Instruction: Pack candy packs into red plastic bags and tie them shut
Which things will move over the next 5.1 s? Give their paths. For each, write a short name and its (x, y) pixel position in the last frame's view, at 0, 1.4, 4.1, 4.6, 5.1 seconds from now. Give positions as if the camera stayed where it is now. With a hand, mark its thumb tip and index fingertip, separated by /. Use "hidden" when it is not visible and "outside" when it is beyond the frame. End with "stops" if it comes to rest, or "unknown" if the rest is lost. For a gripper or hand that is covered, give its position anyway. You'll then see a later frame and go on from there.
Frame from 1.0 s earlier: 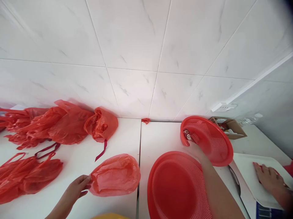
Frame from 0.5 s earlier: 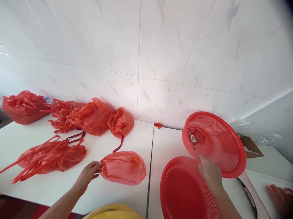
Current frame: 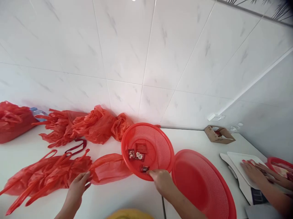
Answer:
red plastic bag: (110, 169) (112, 179) (130, 178) stops
red plastic basket: (147, 151) (157, 171) (182, 192) stops
handful of candy packs: (139, 156) (148, 170) (161, 174) (166, 176) (162, 170)
left hand: (90, 172)/(91, 173) (97, 166)/(95, 169) (110, 171)/(108, 175) stops
right hand: (156, 178)/(149, 176) (175, 184)/(175, 181) (163, 178)/(161, 172) (165, 175)/(166, 173) (161, 175)/(161, 165)

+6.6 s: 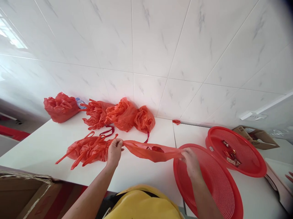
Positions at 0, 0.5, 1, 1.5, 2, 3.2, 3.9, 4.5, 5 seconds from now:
red plastic bag: (151, 152) (160, 161) (161, 156) (160, 159) (157, 163) (158, 164) (157, 161) (159, 153) (153, 163)
left hand: (124, 140)/(123, 142) (144, 166)/(145, 155) (138, 143)/(141, 147) (146, 144)/(144, 149) (155, 151)/(156, 136) (157, 147)/(157, 150) (156, 153)/(156, 154) (144, 152)/(143, 155) (152, 159)/(153, 156)
right hand: (183, 153)/(182, 154) (188, 146)/(191, 151) (196, 145)/(192, 146) (199, 139)/(190, 144) (153, 154)/(150, 149) (164, 148)/(157, 152) (160, 151)/(155, 145) (171, 144)/(174, 142) (158, 155)/(158, 152)

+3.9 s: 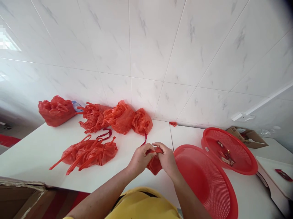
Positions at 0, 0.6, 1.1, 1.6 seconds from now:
red plastic bag: (155, 162) (156, 153) (150, 164) (148, 163)
left hand: (153, 154)/(153, 154) (141, 153)/(141, 156) (150, 160)/(150, 156) (148, 159)/(149, 161)
right hand: (157, 152)/(152, 146) (168, 145)/(171, 143) (156, 155)/(155, 153) (154, 161)/(152, 153)

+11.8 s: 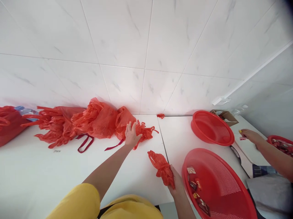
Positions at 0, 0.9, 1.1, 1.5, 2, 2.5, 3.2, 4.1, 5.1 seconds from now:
red plastic bag: (162, 168) (142, 172) (143, 171) (138, 159) (142, 171) (142, 172) (143, 165) (149, 164) (146, 180)
left hand: (141, 135)/(137, 124) (132, 157)/(132, 161) (130, 156)/(134, 160) (132, 162)/(136, 166) (143, 192)/(140, 204) (133, 168)/(130, 156) (122, 160)/(121, 153) (130, 183)/(131, 185) (137, 168)/(138, 166)
right hand: (170, 164)/(167, 166) (159, 170)/(159, 167) (149, 178)/(152, 170) (137, 177)/(145, 165) (145, 164)/(144, 164) (145, 173)/(144, 175) (159, 172)/(158, 171) (169, 177)/(168, 177) unknown

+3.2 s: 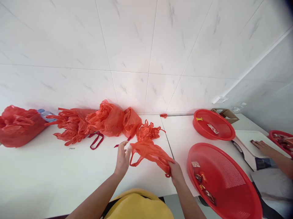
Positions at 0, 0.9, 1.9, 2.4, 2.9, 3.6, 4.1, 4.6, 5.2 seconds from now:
handful of assorted candy packs: (201, 181) (201, 181) hidden hidden hidden (156, 154) (152, 154) (152, 155) (150, 156)
red plastic bag: (152, 155) (157, 152) (156, 163) (160, 161) (158, 155) (155, 160) (154, 156) (154, 157) (151, 158)
left hand: (134, 148)/(132, 144) (143, 164)/(144, 166) (148, 153)/(148, 153) (152, 151)/(151, 151) (148, 149)/(146, 149) (147, 153)/(145, 154) (141, 148)/(139, 151) (141, 151)/(139, 154) (138, 153)/(136, 154)
right hand: (166, 161)/(165, 161) (175, 164)/(175, 164) unknown

